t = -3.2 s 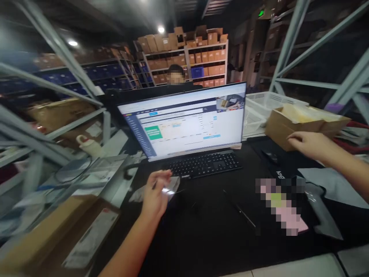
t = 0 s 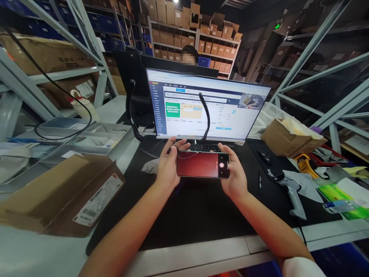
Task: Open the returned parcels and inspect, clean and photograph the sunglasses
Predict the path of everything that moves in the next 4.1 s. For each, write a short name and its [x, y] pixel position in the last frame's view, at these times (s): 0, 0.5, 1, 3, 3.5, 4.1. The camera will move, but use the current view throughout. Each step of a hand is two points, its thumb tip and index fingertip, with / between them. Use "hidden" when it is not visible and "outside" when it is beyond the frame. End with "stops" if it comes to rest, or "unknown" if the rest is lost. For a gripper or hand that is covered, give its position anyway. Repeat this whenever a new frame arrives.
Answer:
clear-lens glasses with black arms: [170, 148] [174, 151] [201, 173] hidden [185, 169] [188, 168]
smartphone with pink back: [203, 165] [215, 159] [249, 155] [238, 167] stops
left hand: [174, 144]/[175, 138] [178, 149]/[183, 141] [197, 165]/[199, 155] unknown
right hand: [225, 164]/[225, 147] [236, 147]/[231, 146] [275, 145]/[267, 140] [264, 153]/[258, 149] [262, 153]/[257, 151] [260, 153]/[254, 151]

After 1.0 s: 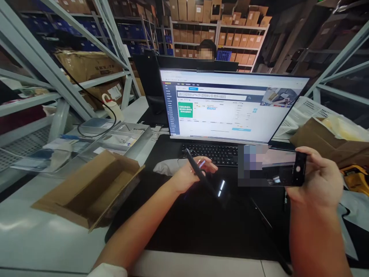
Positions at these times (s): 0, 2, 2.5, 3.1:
clear-lens glasses with black arms: [210, 183] hidden [194, 174] [198, 174]
smartphone with pink back: [272, 167] [254, 185] stops
right hand: [313, 157]/[300, 150] [294, 168]/[286, 163] [292, 168]/[284, 165] [288, 168]/[280, 165]

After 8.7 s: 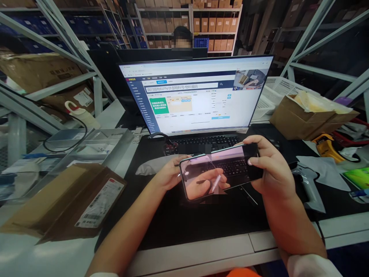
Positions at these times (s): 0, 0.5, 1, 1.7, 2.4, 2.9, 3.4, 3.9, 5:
clear-lens glasses with black arms: hidden hidden [175, 155] [175, 153] [147, 148] [150, 151] [166, 156] [156, 157] [147, 149]
smartphone with pink back: [220, 172] [221, 169] [222, 169] [225, 166] [191, 160] [191, 160] [193, 162] [194, 161] [189, 163]
right hand: [247, 159]/[246, 142] [248, 158]/[247, 143] [250, 160]/[250, 144] [255, 156]/[254, 140] [210, 166]/[210, 146] [203, 161]/[206, 149] [198, 162]/[208, 149] [209, 158]/[207, 149] [207, 165]/[205, 147]

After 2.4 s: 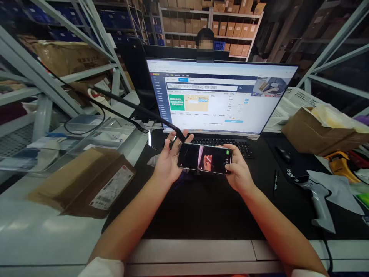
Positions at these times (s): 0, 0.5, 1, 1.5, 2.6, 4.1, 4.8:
clear-lens glasses with black arms: [166, 141] [169, 144] [184, 151] [174, 150] [167, 141] [168, 151] [176, 153]
left hand: [169, 136]/[177, 133] [173, 140]/[175, 135] [184, 151]/[185, 143] [180, 146]/[181, 139] [169, 139]/[172, 135] [176, 146]/[176, 140] [180, 149]/[181, 142]
right hand: [224, 167]/[225, 147] [215, 161]/[219, 150] [210, 162]/[221, 150] [222, 159]/[220, 149] [222, 165]/[221, 147] [223, 163]/[225, 146] [224, 159]/[228, 145]

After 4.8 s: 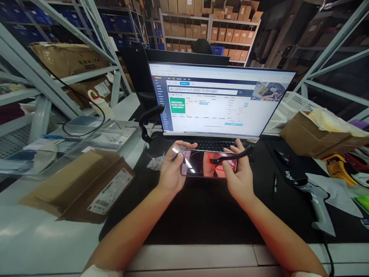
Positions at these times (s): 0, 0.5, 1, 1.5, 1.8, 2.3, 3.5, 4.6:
clear-lens glasses with black arms: [179, 156] [182, 156] [176, 154] [174, 150] [175, 150] [176, 151] [173, 145] [158, 147]
smartphone with pink back: [209, 164] [209, 165] [207, 163] [205, 162] [205, 162] [206, 162] [200, 166] [221, 155]
left hand: [182, 152]/[183, 145] [184, 153]/[184, 145] [182, 149]/[181, 142] [180, 146]/[178, 141] [180, 146]/[179, 141] [180, 147]/[180, 141] [176, 143]/[177, 136] [156, 143]/[163, 135]
right hand: [225, 162]/[229, 147] [217, 166]/[227, 147] unknown

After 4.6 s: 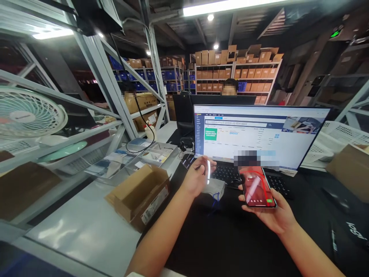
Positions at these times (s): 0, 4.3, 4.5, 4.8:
clear-lens glasses with black arms: [203, 168] hidden [135, 45] [143, 105]

